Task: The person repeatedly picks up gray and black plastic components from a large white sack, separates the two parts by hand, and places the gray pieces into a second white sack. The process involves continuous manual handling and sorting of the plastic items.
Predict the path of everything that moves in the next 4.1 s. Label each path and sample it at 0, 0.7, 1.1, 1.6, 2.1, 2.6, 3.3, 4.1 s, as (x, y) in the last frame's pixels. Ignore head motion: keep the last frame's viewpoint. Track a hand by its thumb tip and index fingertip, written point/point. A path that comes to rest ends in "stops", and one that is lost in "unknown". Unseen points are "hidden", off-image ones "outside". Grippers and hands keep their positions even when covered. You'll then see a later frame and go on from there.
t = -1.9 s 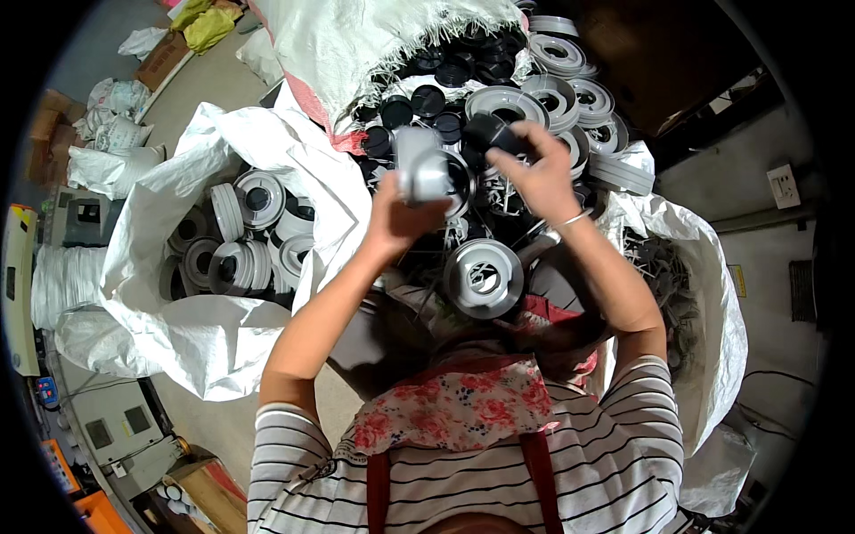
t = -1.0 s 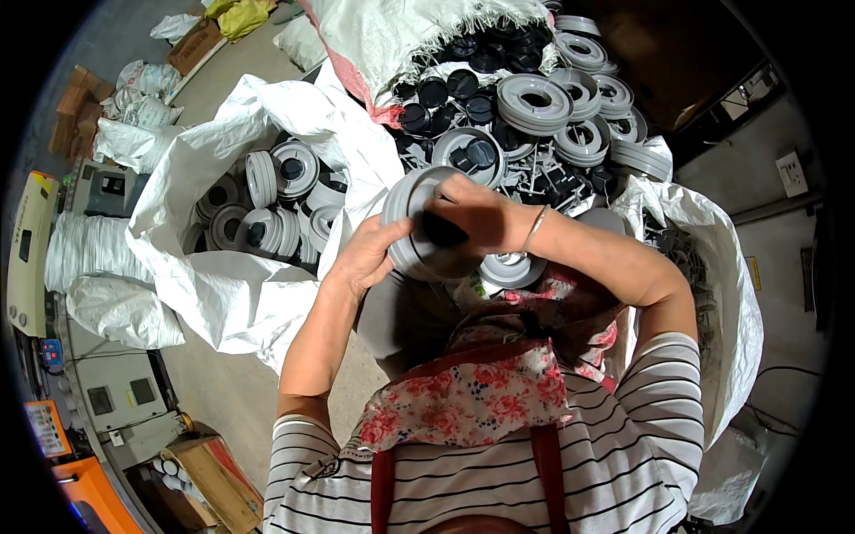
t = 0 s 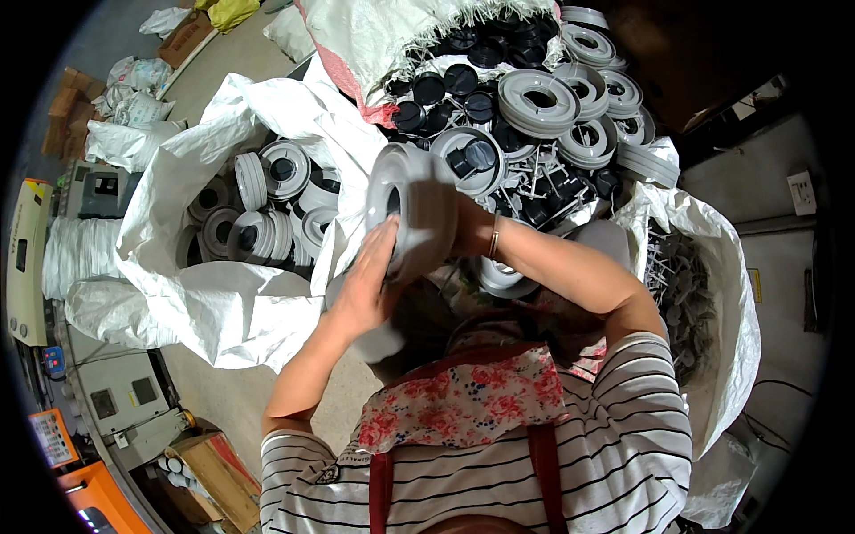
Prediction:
gray plastic ring lid: (409, 211) (286, 193) stops
black plastic cap: (395, 203) (287, 193) stops
gray plastic ring lid: (468, 160) (467, 167) (417, 131) (414, 184) (416, 216) (428, 211) (422, 243) (419, 249)
black plastic cap: hidden (472, 167) (472, 132) (418, 174) (428, 211) (430, 225) (433, 244) (424, 249)
left hand: (396, 278)/(395, 225) (445, 183)/(452, 184) (438, 163)/(408, 139) (385, 200)/(401, 183) (396, 224)/(409, 206) (432, 268)/(420, 225) (379, 229)/(407, 239) (399, 250)/(412, 235)
right hand: (420, 187)/(399, 200) (481, 166)/(483, 158) (479, 143)/(487, 122) (420, 217)/(420, 182) (435, 233)/(423, 194) (432, 190)/(409, 205) (451, 255)/(419, 236) (445, 265)/(418, 257)

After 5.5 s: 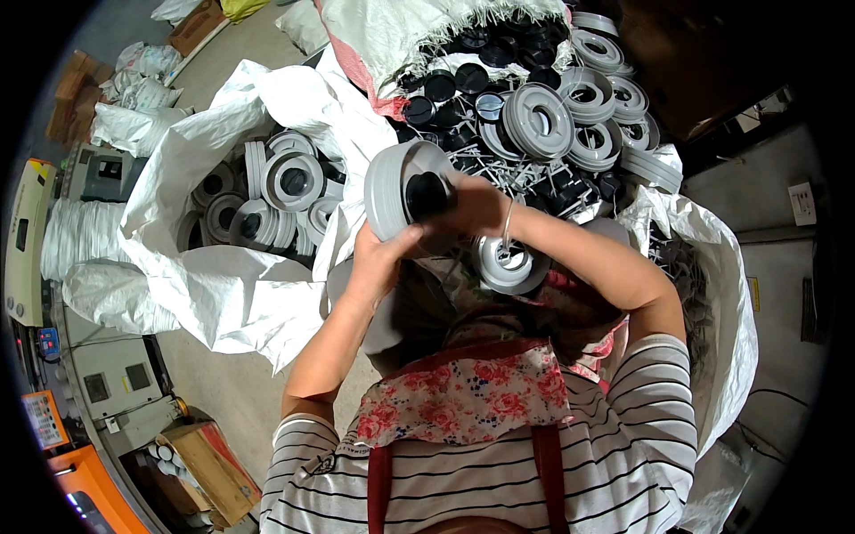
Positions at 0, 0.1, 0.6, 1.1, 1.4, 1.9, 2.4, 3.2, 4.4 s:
gray plastic ring lid: (410, 198) (415, 196) (267, 168) (285, 233) (285, 233) (285, 233) (285, 233) (285, 233) hidden
black plastic cap: (427, 195) (432, 193) (355, 211) (284, 233) (284, 233) (284, 233) (284, 233) hidden hidden
gray plastic ring lid: (538, 121) (538, 121) (536, 119) (422, 182) (402, 174) (422, 186) (425, 212) (276, 167) (286, 236)
black plastic cap: hidden hidden hidden (508, 128) (501, 130) (437, 186) (440, 217) (260, 175) (287, 236)
gray plastic ring lid: (510, 263) (510, 263) (510, 263) (510, 263) (510, 263) (510, 263) (510, 263) (510, 263) (442, 198)
left hand: (419, 229)/(415, 206) (426, 235)/(419, 210) (328, 190)/(241, 169) (442, 226)/(437, 182) (417, 186)/(414, 175) (405, 201)/(416, 186) (404, 213)/(418, 203) (342, 219)/(281, 186) (432, 214)/(437, 196)
right hand: (427, 211)/(422, 192) (430, 211)/(426, 198) (476, 138)/(504, 99) (457, 188)/(458, 162) (502, 141)/(513, 128) (441, 202)/(430, 159) (456, 235)/(426, 201) (456, 156)/(469, 126) (453, 222)/(454, 174)

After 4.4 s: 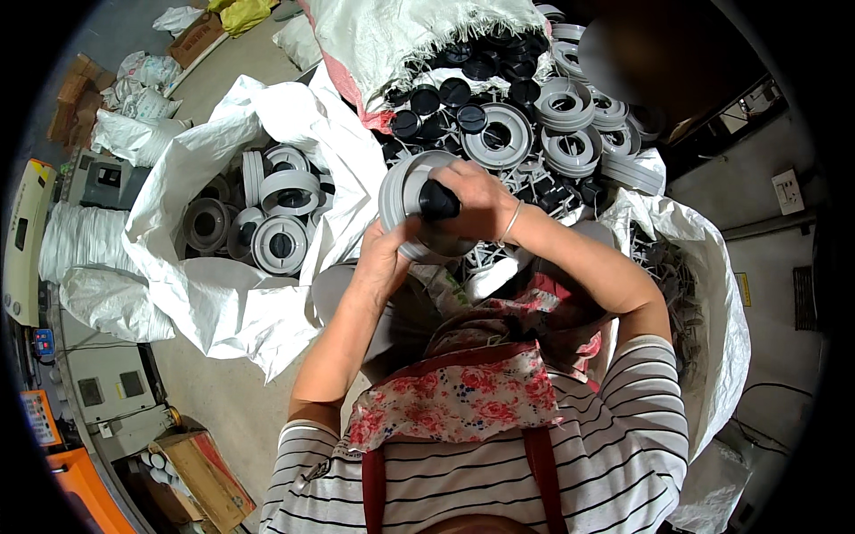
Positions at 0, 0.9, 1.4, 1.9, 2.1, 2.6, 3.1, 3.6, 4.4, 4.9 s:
gray plastic ring lid: (425, 206) (416, 199) (421, 206) (428, 235) (419, 202) (287, 182) stops
black plastic cap: (440, 199) (436, 202) (437, 215) (435, 238) (440, 206) (361, 196) (290, 190) stops
gray plastic ring lid: (496, 136) (496, 136) (496, 136) (496, 136) (496, 136) (496, 136) (492, 142) (449, 145) (435, 185) (425, 188)
black plastic cap: hidden hidden hidden hidden hidden hidden (501, 108) (474, 131) (454, 182) (447, 185)
left hand: (414, 219)/(420, 203) (423, 238)/(419, 208) (422, 237)/(417, 197) (403, 233)/(410, 211) (419, 228)/(415, 195) (343, 191)/(288, 166) (488, 166)/(499, 152) (436, 141)/(448, 143) (437, 213)/(439, 203) (442, 224)/(432, 191)
right hand: (434, 226)/(434, 182) (419, 217)/(429, 199) (440, 226)/(425, 193) (442, 242)/(421, 226) (426, 213)/(424, 200) (430, 159)/(446, 139) (493, 97)/(499, 88) (471, 149)/(488, 127) (438, 200)/(448, 176) (439, 198)/(435, 183)

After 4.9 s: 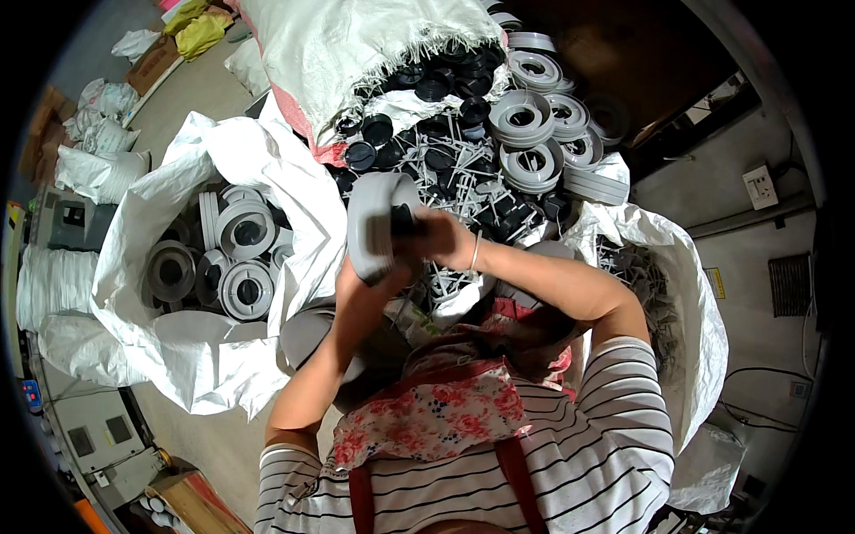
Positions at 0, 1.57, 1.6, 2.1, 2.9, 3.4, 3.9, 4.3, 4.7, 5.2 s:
gray plastic ring lid: (382, 224) (261, 234) stops
gray plastic ring lid: (521, 117) (399, 193) (400, 193) (405, 231) (404, 262) (394, 228) (399, 242) (388, 230) (202, 272) (202, 272)
black plastic cap: hidden (406, 185) (407, 186) (416, 234) (414, 262) (417, 221) (412, 243) (409, 234) (201, 272) (201, 272)
gray plastic ring lid: (532, 163) (532, 163) (532, 163) (532, 163) (532, 163) (532, 163) (532, 163) (532, 163) (535, 163) (379, 227)
left hand: (401, 270)/(389, 235) (376, 196)/(393, 183) (376, 198)/(394, 185) (385, 241)/(396, 230) (382, 252)/(398, 244) (410, 273)/(406, 249) (397, 269)/(402, 258) (398, 268)/(387, 250) (309, 231)/(287, 213) (386, 225)/(392, 219)
right hand: (397, 239)/(392, 221) (414, 166)/(416, 166) (412, 173)/(415, 169) (434, 247)/(411, 226) (427, 280)/(401, 241) (406, 243)/(408, 237) (424, 262)/(402, 233) (414, 231)/(413, 238) (527, 191)/(527, 191) (433, 185)/(436, 184)

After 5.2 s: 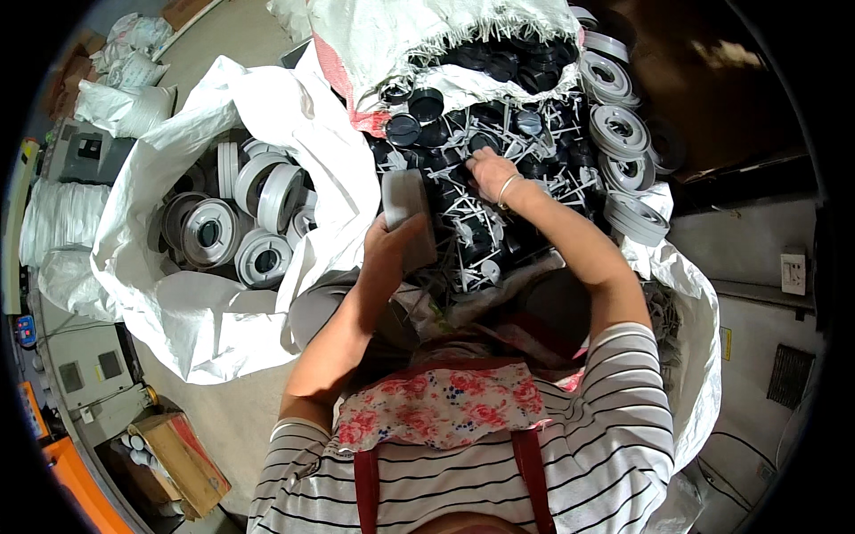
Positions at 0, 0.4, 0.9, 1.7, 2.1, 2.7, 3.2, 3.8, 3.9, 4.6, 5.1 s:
gray plastic ring lid: (407, 218) (423, 206) (442, 242) (434, 231) (406, 213) (202, 240) stops
black plastic cap: (484, 146) (431, 200) (451, 252) (442, 235) (424, 223) (200, 241) stops
gray plastic ring lid: (637, 219) (637, 219) (637, 219) (637, 219) (637, 219) (488, 215) (416, 183) (394, 160) (397, 158) (410, 146) (414, 147)
gray plastic ring lid: (619, 132) (619, 132) (619, 132) (619, 132) (619, 132) (619, 132) (611, 133) (460, 273) stops
gray plastic ring lid: (628, 171) (628, 171) (628, 171) (628, 171) (628, 171) (628, 171) (627, 168) (532, 222) stops
gray plastic ring lid: (605, 77) (605, 77) (605, 77) (605, 77) (605, 77) (605, 77) (605, 77) (605, 77) (593, 70) (487, 219) (487, 219)
gray plastic ring lid: hidden hidden hidden hidden hidden (642, 90) (642, 90) (642, 90) (642, 90) (642, 90) (623, 100)
left hand: (417, 221)/(423, 213) (405, 213)/(423, 198) (414, 252)/(431, 237) (423, 271)/(438, 252) (415, 275)/(407, 252) (467, 276)/(486, 224) (422, 218)/(409, 202) (396, 201)/(375, 187) (394, 200)/(374, 187) (399, 202)/(376, 185) (399, 211)/(374, 192)
right hand: (470, 176)/(473, 174) (445, 220)/(443, 206) (472, 270)/(432, 239) (455, 271)/(428, 243) (454, 260)/(450, 249) (519, 260)/(511, 220) (616, 140)/(626, 162) (591, 110)/(599, 89) (600, 97)/(600, 78) (570, 140)/(572, 99) (589, 97)/(604, 76)

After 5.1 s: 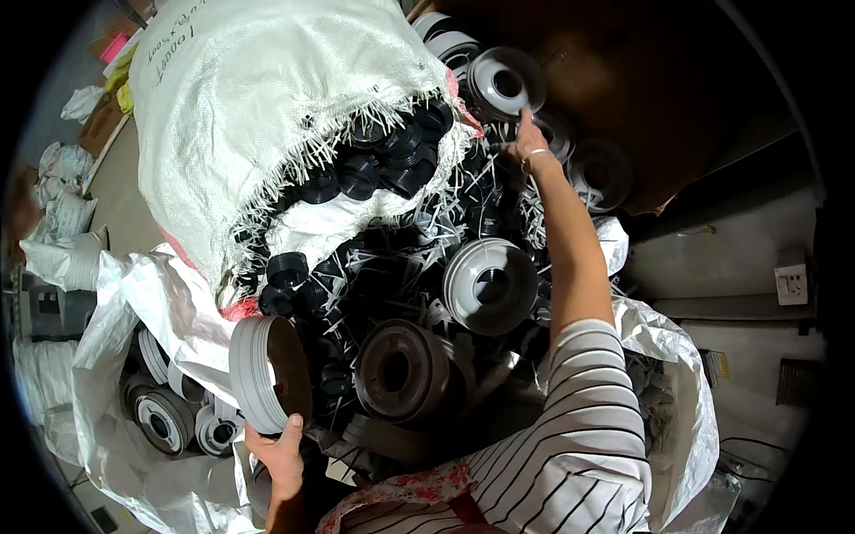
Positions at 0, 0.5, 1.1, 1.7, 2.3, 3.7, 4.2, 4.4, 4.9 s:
gray plastic ring lid: (270, 374) (245, 423) (212, 423) (194, 452) (229, 526) (131, 492) hidden hidden hidden
black plastic cap: hidden hidden hidden (375, 163) (266, 433) (134, 406) hidden hidden hidden
gray plastic ring lid: (548, 136) (432, 346) (392, 317) hidden hidden hidden hidden hidden hidden
gray plastic ring lid: (506, 83) (326, 303) (320, 361) stops
gray plastic ring lid: (597, 175) (597, 175) (556, 176) (380, 321) stops
left hand: (294, 415)/(268, 394) (274, 409)/(249, 391) (262, 408)/(242, 396) (266, 415)/(251, 397) (254, 467)/(265, 443) (191, 425)/(144, 413) (193, 467)/(190, 448) (169, 454)/(158, 441) (193, 396)/(205, 393)
right hand: (505, 146)/(519, 110) (462, 281)/(457, 255) (536, 215)/(546, 189) (387, 160)/(393, 142) (270, 450)/(259, 404) (287, 488)/(287, 466) (285, 480)/(285, 466) (249, 471)/(243, 457) (272, 318)/(271, 290)

